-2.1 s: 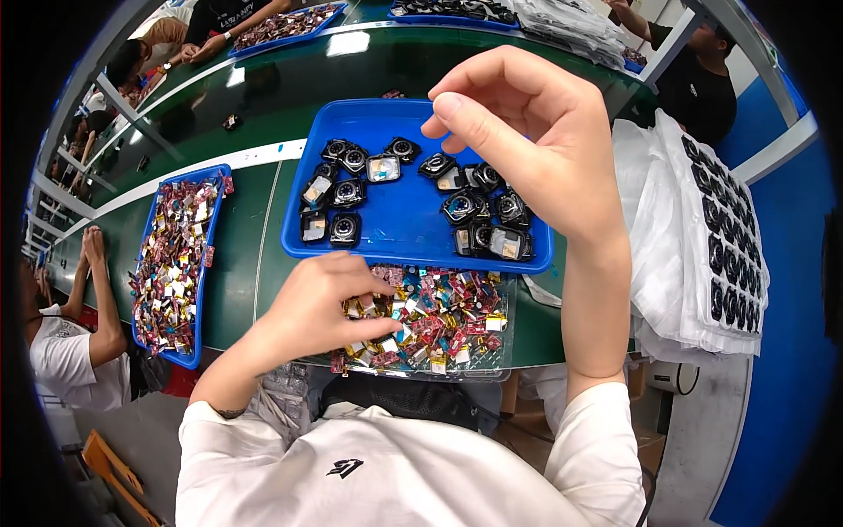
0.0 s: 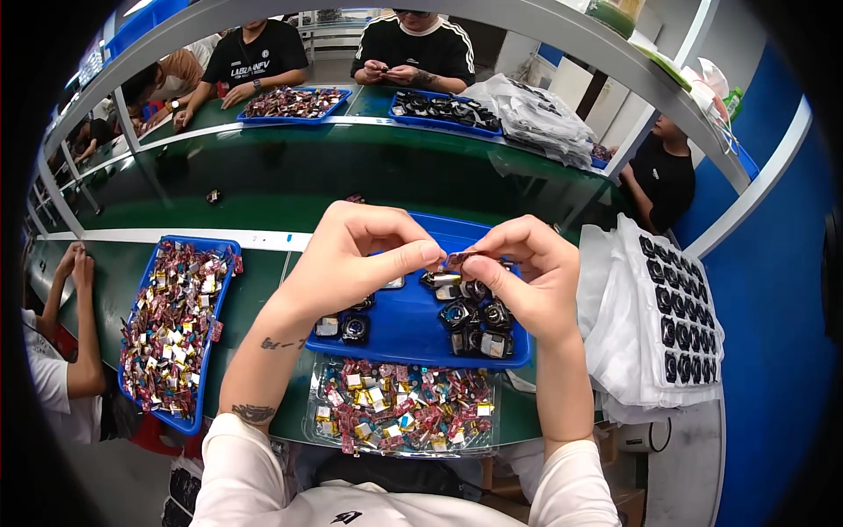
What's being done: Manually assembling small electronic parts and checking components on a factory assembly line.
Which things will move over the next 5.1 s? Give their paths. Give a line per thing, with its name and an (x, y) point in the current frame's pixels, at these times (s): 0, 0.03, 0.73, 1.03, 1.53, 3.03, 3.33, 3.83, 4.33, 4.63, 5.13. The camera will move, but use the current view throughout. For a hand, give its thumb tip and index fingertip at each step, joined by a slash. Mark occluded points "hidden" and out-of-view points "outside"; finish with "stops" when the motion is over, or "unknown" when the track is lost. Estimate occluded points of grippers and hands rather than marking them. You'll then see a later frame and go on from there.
red circuit board with battery: (456, 260) (459, 256) (435, 251) (404, 246) (398, 253) (385, 246) (393, 248) (391, 246) (425, 241) (436, 239) (450, 237)
black watch case: (431, 279) (431, 279) hidden hidden hidden (425, 251) (428, 250) (422, 253) (442, 241) (446, 238) (452, 234)
left hand: (430, 258)/(431, 262) (429, 253)/(432, 255) (443, 269)/(440, 244) (451, 256)/(447, 254) (455, 259)/(454, 259) (413, 242)/(402, 243) (412, 242)/(405, 237) (410, 239)/(406, 238) (420, 240)/(411, 235) (427, 247)/(419, 242) (435, 241)/(431, 239)
right hand: (464, 268)/(473, 253) (470, 259)/(479, 245) (464, 241)/(454, 221) (470, 234)/(467, 216) (475, 254)/(474, 258) (433, 250)/(426, 233) (429, 252)/(423, 228) (429, 248)/(423, 228) (451, 229)/(443, 217) stops

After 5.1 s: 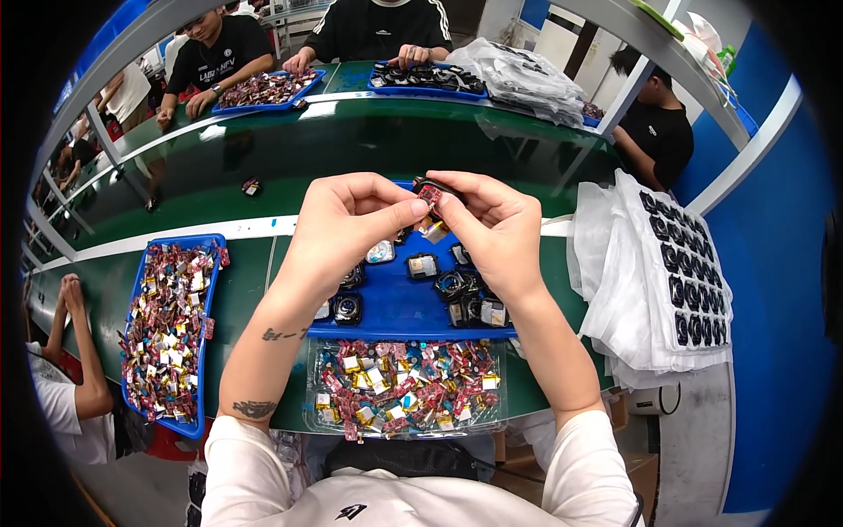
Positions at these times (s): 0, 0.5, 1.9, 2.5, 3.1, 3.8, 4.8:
red circuit board with battery: (429, 195) (430, 187) (555, 197) (541, 196) (519, 195) stops
black watch case: (436, 194) (436, 183) (555, 193) (539, 192) (515, 191) stops
red circuit board with battery: hidden hidden hidden hidden (353, 395) (408, 233) (426, 191)
left hand: (423, 206)/(419, 205) (428, 204)/(412, 180) (374, 188)/(367, 193) (387, 171)/(367, 202) (391, 186)/(366, 223) (388, 204)/(391, 188) (406, 215)/(392, 207)
right hand: (441, 197)/(432, 175) (450, 202)/(444, 177) (548, 195)/(563, 187) (507, 171)/(505, 172) (366, 412)/(354, 387) (435, 200)/(445, 201) (447, 191)/(452, 168)

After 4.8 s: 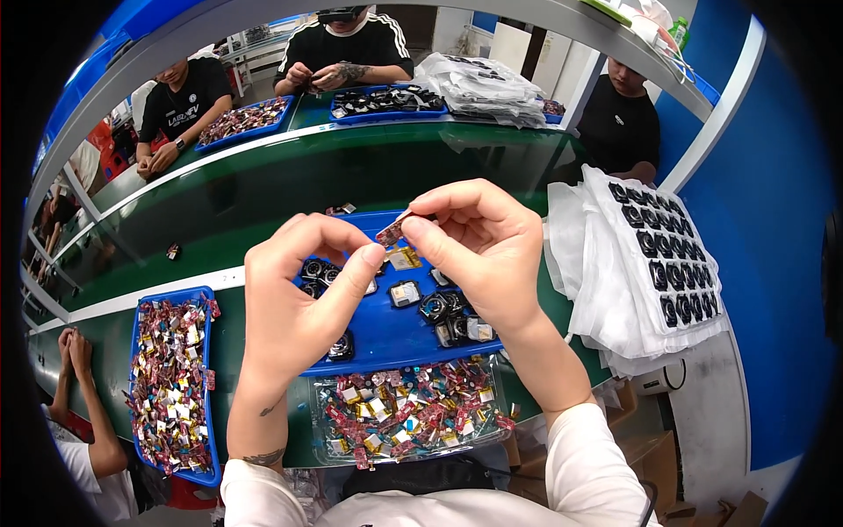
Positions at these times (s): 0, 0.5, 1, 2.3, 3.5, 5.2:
red circuit board with battery: (393, 231) (330, 254) (340, 245) (341, 237) (330, 257) (337, 240)
black watch case: (404, 294) (404, 294) (404, 294) (404, 294) (404, 294) (333, 253)
left hand: (377, 256)/(363, 251) (368, 253)/(363, 244) (379, 248)/(376, 244) (378, 246)/(375, 241) (386, 265)/(386, 257) (360, 227)/(361, 233)
right hand: (412, 228)/(414, 205) (391, 251)/(376, 230) (401, 247)/(398, 234) (408, 233)/(406, 228) (374, 371)/(356, 366) (380, 239)/(380, 206)

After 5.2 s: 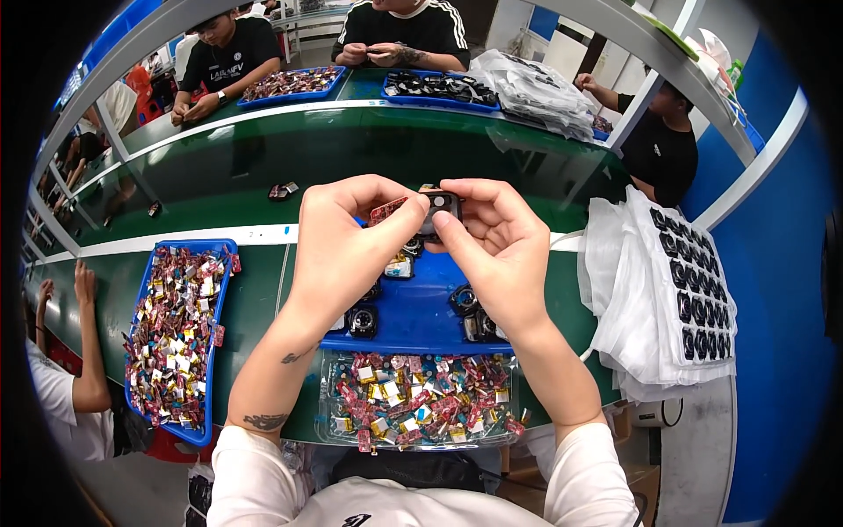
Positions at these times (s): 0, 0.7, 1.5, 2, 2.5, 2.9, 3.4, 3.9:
red circuit board with battery: (389, 211) (437, 201) (450, 201) (409, 140) (491, 193) (458, 173) stops
black watch case: (439, 211) (481, 205) (469, 211) (478, 152) (494, 192) (455, 172) stops
left hand: (420, 201)/(417, 208) (435, 209)/(429, 205) (445, 205)/(426, 204) (266, 125)/(274, 185) (304, 144)/(299, 197) (325, 155)/(313, 207) (340, 171)/(321, 213) (365, 186)/(351, 213)
right hand: (439, 218)/(444, 183) (471, 194)/(480, 181) (465, 201)/(487, 187) (526, 159)/(526, 154) (519, 196)/(522, 194) (551, 208)/(573, 198) (561, 199)/(576, 193) (594, 213)/(609, 204)

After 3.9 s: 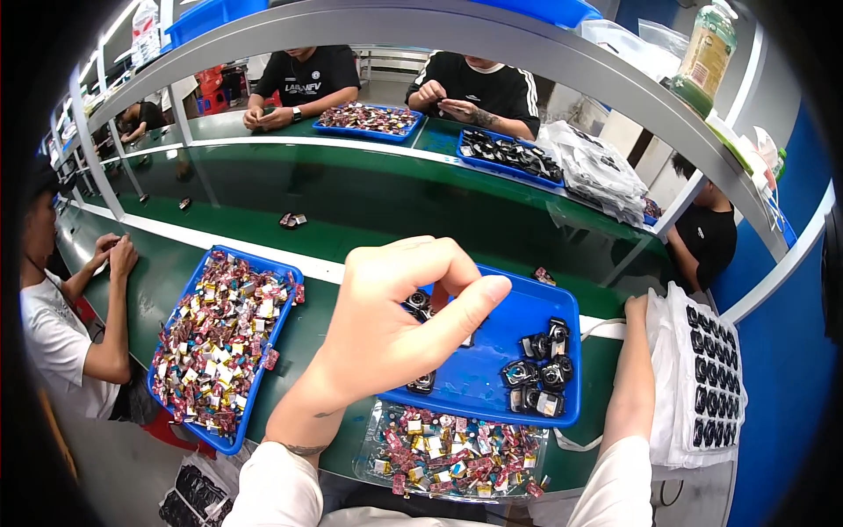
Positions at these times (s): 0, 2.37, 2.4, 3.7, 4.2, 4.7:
red circuit board with battery: (535, 489) (535, 489) (535, 489) (535, 489) (535, 489) (552, 473)
left hand: (488, 286)/(470, 304) (342, 469)/(337, 468) (341, 468)/(337, 468) (348, 371)/(352, 355) (310, 469)/(311, 458) (422, 438)/(425, 433)
right hand: (633, 297)/(648, 290) (534, 514)/(527, 509) (535, 515)/(527, 510) (570, 453)/(566, 451) (545, 495)/(551, 471) (551, 478)/(566, 462)

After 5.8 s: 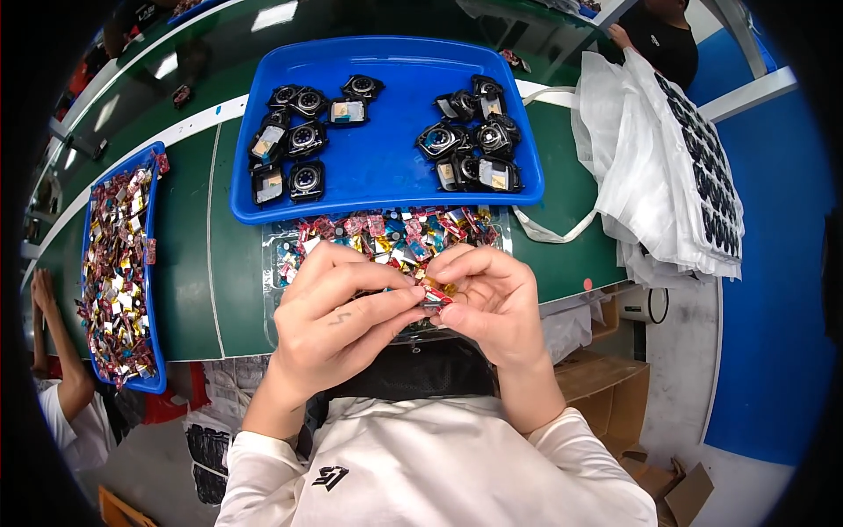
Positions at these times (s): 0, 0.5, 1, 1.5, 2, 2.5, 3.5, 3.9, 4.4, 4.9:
red circuit board with battery: (435, 296) (436, 303) (424, 330) (420, 424) (421, 399) outside outside outside outside outside
black watch case: (348, 112) (348, 112) (348, 112) (348, 112) (348, 112) (348, 112) outside outside outside outside
left hand: (415, 311)/(415, 294) (422, 320)/(419, 301) (429, 334)/(418, 323) (444, 407)/(443, 401) (445, 398)/(447, 392) outside outside outside outside outside
right hand: (439, 316)/(444, 273) (441, 307)/(444, 290) (441, 322)/(431, 304) (476, 401)/(483, 393) (479, 346)/(496, 339) (410, 201)/(394, 181) outside outside outside outside

